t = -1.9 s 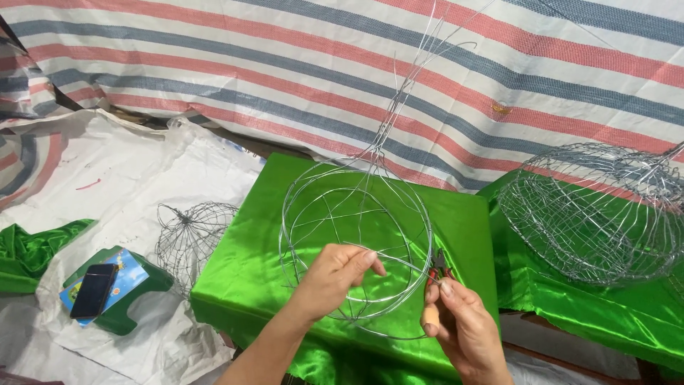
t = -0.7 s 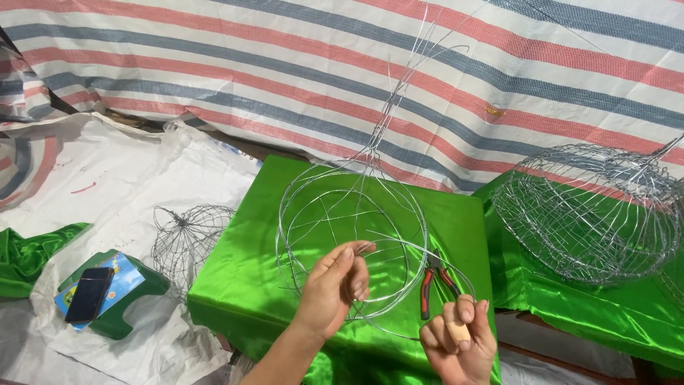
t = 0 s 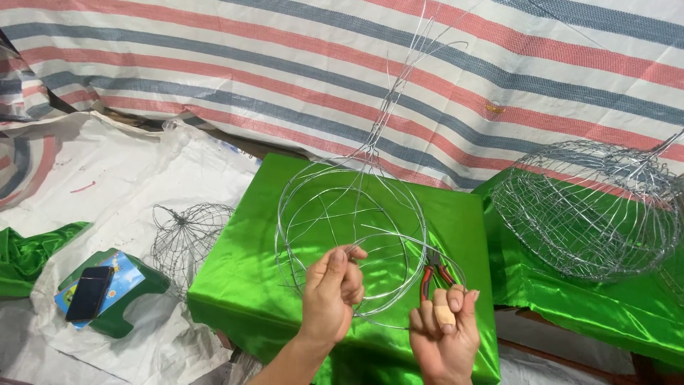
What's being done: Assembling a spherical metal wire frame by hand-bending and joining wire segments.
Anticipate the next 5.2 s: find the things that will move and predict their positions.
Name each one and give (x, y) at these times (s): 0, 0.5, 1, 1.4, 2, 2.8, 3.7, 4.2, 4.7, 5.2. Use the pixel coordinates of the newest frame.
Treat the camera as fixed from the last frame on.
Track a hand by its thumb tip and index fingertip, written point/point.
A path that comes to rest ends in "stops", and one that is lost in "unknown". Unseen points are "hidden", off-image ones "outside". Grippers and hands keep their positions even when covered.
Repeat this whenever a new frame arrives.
small silver wire loop: (404, 282) (397, 275) (395, 285) (396, 291) (387, 288) (371, 295) (374, 301) (372, 306) (353, 327) (333, 330)
left hand: (340, 253)/(363, 257) (330, 247)/(351, 247) (339, 236)/(356, 238) (336, 242)/(354, 243) (356, 242)/(367, 241) (358, 264)/(366, 265) (334, 232)/(349, 240) (325, 237)/(340, 241) (290, 247)/(312, 256) (334, 249)/(356, 255)
right hand: (477, 291)/(457, 310) (462, 281)/(445, 302) (454, 334)/(447, 332) (451, 340)/(438, 342) (445, 316)/(424, 299) (416, 310)/(395, 310) (395, 357)/(392, 354) (430, 345)/(410, 351) (431, 322)/(418, 337) (370, 294)/(358, 308)

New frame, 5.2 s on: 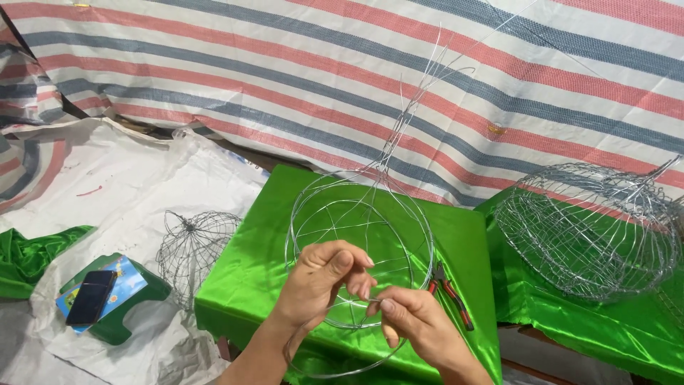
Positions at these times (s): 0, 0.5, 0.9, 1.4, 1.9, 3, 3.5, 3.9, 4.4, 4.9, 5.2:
small silver wire loop: (346, 338) (349, 339) (351, 331) (352, 334) (362, 330) (358, 329) (366, 319) (382, 303) (383, 300) (386, 306) (387, 311)
left hand: (352, 258)/(372, 264) (354, 251)/(367, 257) (339, 253)/(353, 262) (338, 260)/(354, 268) (322, 260)/(337, 263) (297, 247)/(317, 252) (306, 234)/(324, 240) (337, 278)/(358, 271) (346, 268)/(351, 283) (354, 267)/(360, 281) (360, 270)/(365, 285)
right hand: (381, 304)/(368, 318) (387, 312)/(375, 328) (399, 307)/(390, 324) (399, 310)/(388, 325) (430, 326)/(410, 339) (421, 321)/(411, 337) (431, 312)/(417, 328) (450, 296)/(435, 308) (445, 291)/(430, 305) (428, 283)/(426, 269) (413, 278)/(420, 249)

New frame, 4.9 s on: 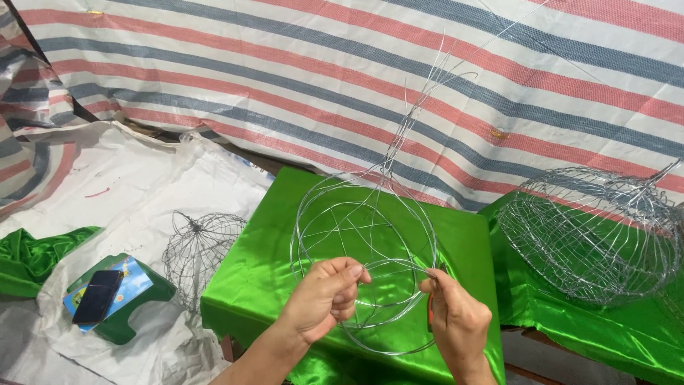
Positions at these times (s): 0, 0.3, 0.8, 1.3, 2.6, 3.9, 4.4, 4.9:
small silver wire loop: (391, 307) (392, 312) (386, 329) (390, 327) (409, 310) (416, 303) (399, 298) (412, 336)
left hand: (359, 267)/(365, 282) (365, 271)/(370, 285) (378, 303)/(383, 318) (390, 339)/(390, 330) (397, 286)/(404, 283) (382, 276)/(393, 289) (373, 261)/(376, 254) (359, 342)/(380, 356)
right hand: (433, 285)/(431, 271) (418, 279)/(425, 251) (405, 302)/(388, 287) (420, 313)/(394, 318) (436, 297)/(428, 285) (466, 288)/(438, 288) (445, 295)/(427, 302) (452, 292)/(440, 306)

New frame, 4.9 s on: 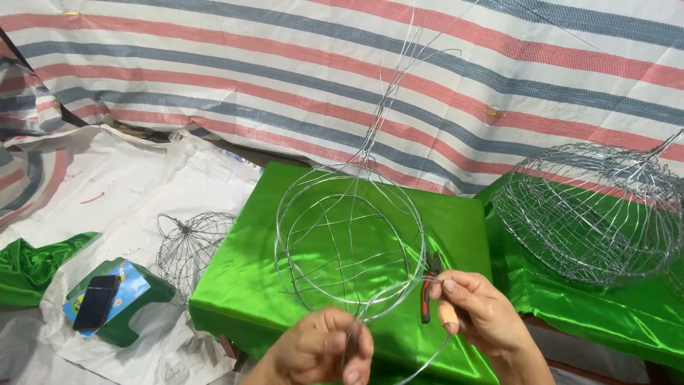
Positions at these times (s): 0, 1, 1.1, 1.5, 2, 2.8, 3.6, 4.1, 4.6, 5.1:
small silver wire loop: (401, 332) (399, 304) (400, 293) (393, 296) (394, 295) (396, 324) (389, 325) (382, 346) (385, 358) (388, 368)
left hand: (342, 343)/(365, 355) (330, 288)/(354, 291) (329, 294)/(356, 287) (341, 281)/(354, 283) (349, 276)/(360, 272) (369, 299)/(378, 277) (359, 291)/(367, 307) (359, 303)/(362, 313) (360, 309)/(363, 328) (359, 348)/(356, 367)
right hand: (444, 283)/(432, 297) (467, 304)/(456, 311) (467, 300)/(457, 306) (451, 302)/(439, 302) (448, 296)/(437, 305) (383, 283)/(389, 278) (376, 283)/(380, 273) (395, 288)/(380, 289) (393, 293)/(384, 304) (375, 315)/(372, 330)

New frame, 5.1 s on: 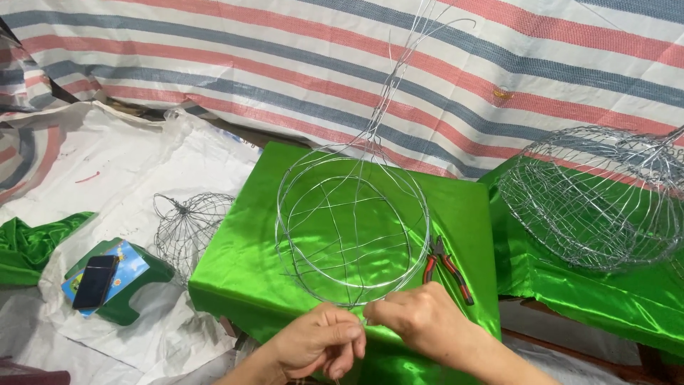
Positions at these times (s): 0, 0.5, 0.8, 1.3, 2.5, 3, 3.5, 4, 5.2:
small silver wire loop: (393, 355) (394, 343) (386, 340) (374, 306) (407, 263) (399, 268) (400, 260) (397, 260) (403, 287)
left hand: (363, 335)/(360, 354) (348, 317)/(347, 341) (348, 316)/(349, 338) (319, 290)/(322, 309) (359, 279)/(372, 273) (340, 261)/(352, 271) (344, 259)/(357, 266) (341, 262)/(354, 270) (342, 267)/(364, 264)
right hand: (379, 302)/(377, 317) (403, 303)/(384, 288) (404, 304)/(381, 287) (432, 293)/(421, 301) (466, 281)/(448, 283) (449, 288)/(436, 289) (444, 295)/(430, 281) (378, 303)/(376, 299) (464, 278)/(451, 283)

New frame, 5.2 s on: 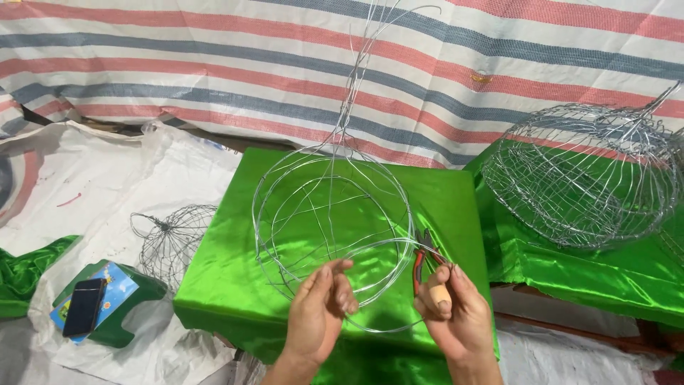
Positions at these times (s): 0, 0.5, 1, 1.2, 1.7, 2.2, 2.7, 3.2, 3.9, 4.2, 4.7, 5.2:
small silver wire loop: (391, 286) (382, 300) (382, 298) (393, 274) (381, 280) (382, 283) (417, 308) (421, 311) (421, 318) (426, 291) (446, 312) (438, 309)
left hand: (328, 270)/(349, 265) (309, 284)/(316, 317) (310, 275)/(317, 307) (321, 283)/(355, 286) (314, 285)/(337, 311) (319, 278)/(339, 300) (388, 295)/(397, 306) (395, 304)/(394, 318) (394, 304)/(386, 325) (401, 286)/(407, 285) (405, 286)/(420, 295) (417, 303)/(407, 319)
right hand: (453, 270)/(439, 277) (451, 299)/(439, 326) (443, 301)/(437, 328) (467, 296)/(449, 313) (445, 303)/(437, 305) (434, 306)/(422, 294) (454, 299)/(451, 290) (457, 300)/(446, 299) (462, 314)/(446, 315) (475, 290)/(462, 292) (503, 300)/(488, 298) (459, 301)/(453, 303)

